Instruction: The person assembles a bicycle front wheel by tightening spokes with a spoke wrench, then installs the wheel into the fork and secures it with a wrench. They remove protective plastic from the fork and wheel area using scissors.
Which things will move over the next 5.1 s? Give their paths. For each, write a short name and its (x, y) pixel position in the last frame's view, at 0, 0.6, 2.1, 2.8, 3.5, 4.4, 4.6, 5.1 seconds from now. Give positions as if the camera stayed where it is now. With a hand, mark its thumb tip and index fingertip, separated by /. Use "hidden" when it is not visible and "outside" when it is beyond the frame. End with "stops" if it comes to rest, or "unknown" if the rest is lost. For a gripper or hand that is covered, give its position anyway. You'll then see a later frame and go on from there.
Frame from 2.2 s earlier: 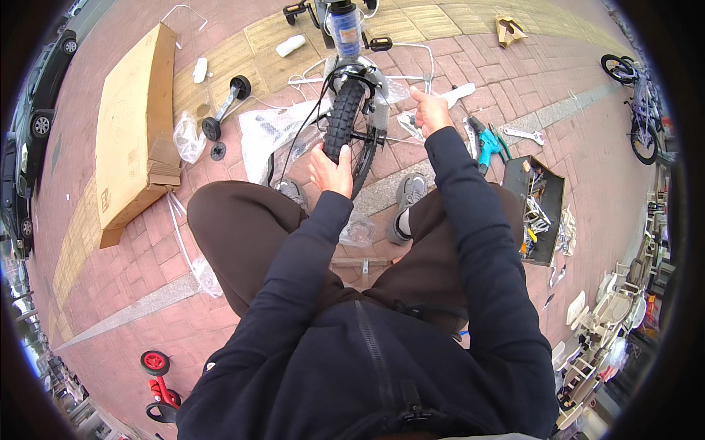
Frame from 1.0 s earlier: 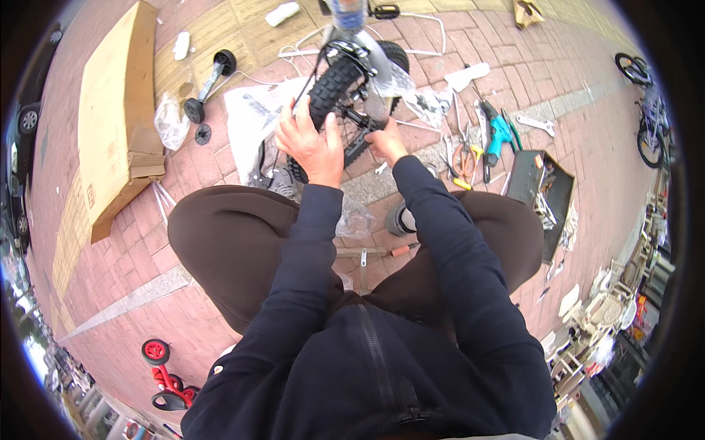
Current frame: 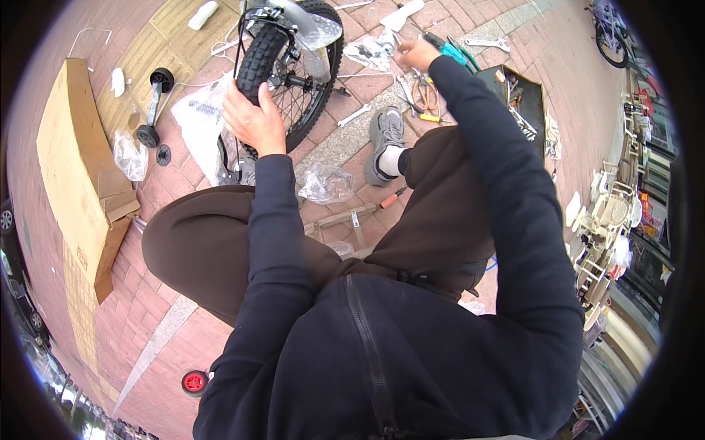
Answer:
orange-handled scissors: (423, 88) (423, 88) (420, 62) (347, 33) (373, 16) (431, 10) (400, 18) (356, 119)
left hand: (266, 84)/(233, 80) (253, 94)/(223, 88) (308, 63)/(310, 58) (310, 63)/(308, 66) (332, 68)/(330, 70) (321, 59)/(318, 58) (326, 61)/(323, 58) (310, 63)/(308, 58)
right hand: (396, 61)/(398, 52) (443, 113)/(445, 113) (430, 89)/(425, 63) (332, 39)/(341, 26) (347, 9)/(360, 9) (411, 4)/(411, 0) (379, 10)/(380, 12) (341, 117)/(357, 104)

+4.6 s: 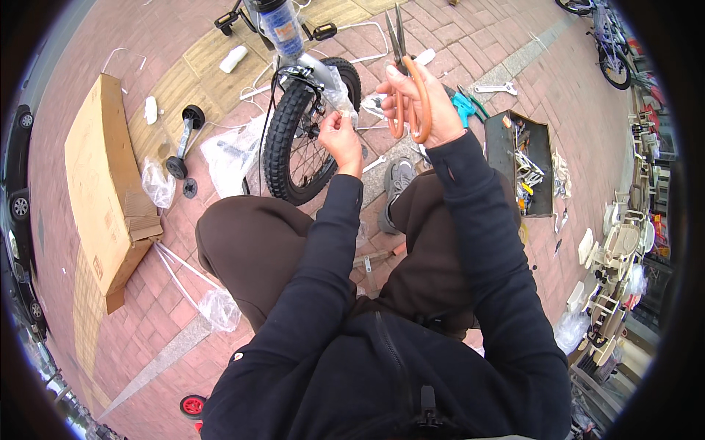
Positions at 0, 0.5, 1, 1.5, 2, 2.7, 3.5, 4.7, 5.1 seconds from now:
orange-handled scissors: (407, 79) (372, 169) (364, 157) (373, 150) (371, 153) (369, 144) (366, 143) (372, 156) (368, 153)
left hand: (346, 115)/(343, 111) (331, 115)/(330, 110) (339, 110)/(336, 106) stops
right hand: (389, 72)/(391, 72) (357, 168)/(372, 156) (353, 159)/(372, 147) (368, 163)/(377, 144) (362, 163)/(362, 142) (365, 159)/(363, 134) (363, 151)/(361, 135) (367, 174)/(370, 149) (360, 165)/(364, 141)

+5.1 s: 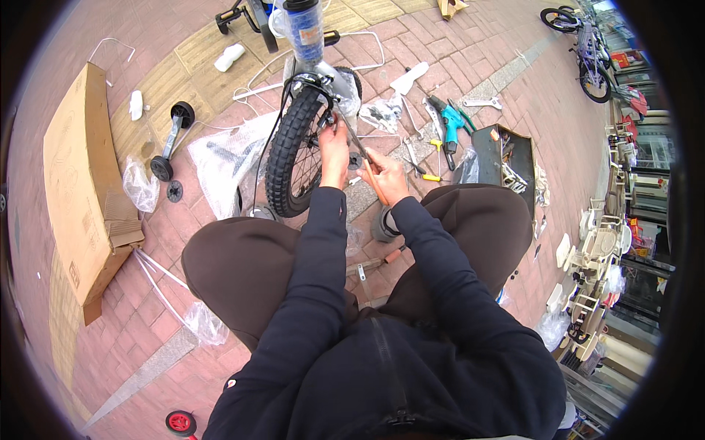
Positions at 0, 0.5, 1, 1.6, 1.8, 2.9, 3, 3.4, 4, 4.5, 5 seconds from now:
children's bicycle with knobby front wheel: (306, 137) (306, 137) (306, 137) (306, 137) (306, 137) (306, 137) (312, 134) (365, 125) (370, 120) stops
orange-handled scissors: (367, 162) (358, 145) (389, 176) (409, 73) (416, 67) (424, 60) (429, 61) (452, 79) (417, 134) (394, 118) (398, 112)
clear bubble wrap piece: (346, 95) (344, 95) (346, 102) (340, 101) (347, 104) (339, 229) stops
left hand: (342, 121)/(344, 113) (339, 121)/(345, 121) (335, 122)/(335, 120) (360, 118)/(356, 126) (367, 122)/(360, 130) (249, 162)/(252, 164) (274, 167)/(265, 171) (420, 166)/(382, 149) (330, 115)/(316, 100) (323, 108)/(321, 99) (306, 125)/(302, 126)
right hand: (358, 173)/(363, 150) (349, 156)/(353, 142) (382, 188)/(390, 172) (391, 81)/(395, 69) (395, 73)/(397, 64) (401, 58)/(401, 45) (407, 62)/(409, 53) (431, 80)/(433, 68) (402, 137)/(397, 131) (379, 126)/(376, 117) (381, 115)/(380, 108)

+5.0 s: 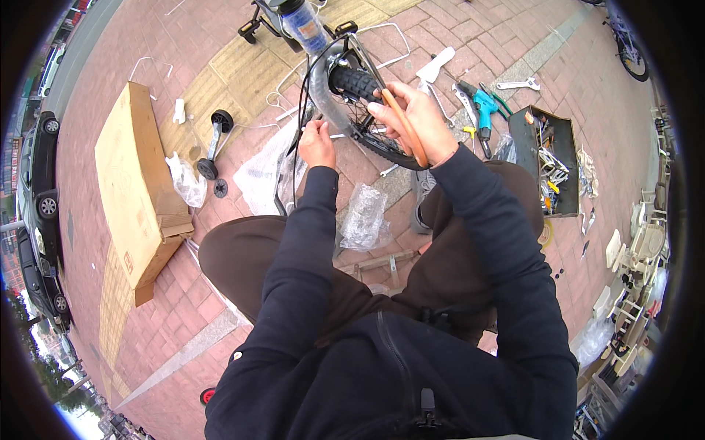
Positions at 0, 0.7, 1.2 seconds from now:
orange-handled scissors: (390, 101) (388, 183) hidden
left hand: (325, 122)/(322, 124) (311, 140)/(314, 139) (333, 178)/(362, 161)
right hand: (369, 107)/(374, 99) (397, 184)/(394, 173) (317, 221)/(309, 193)

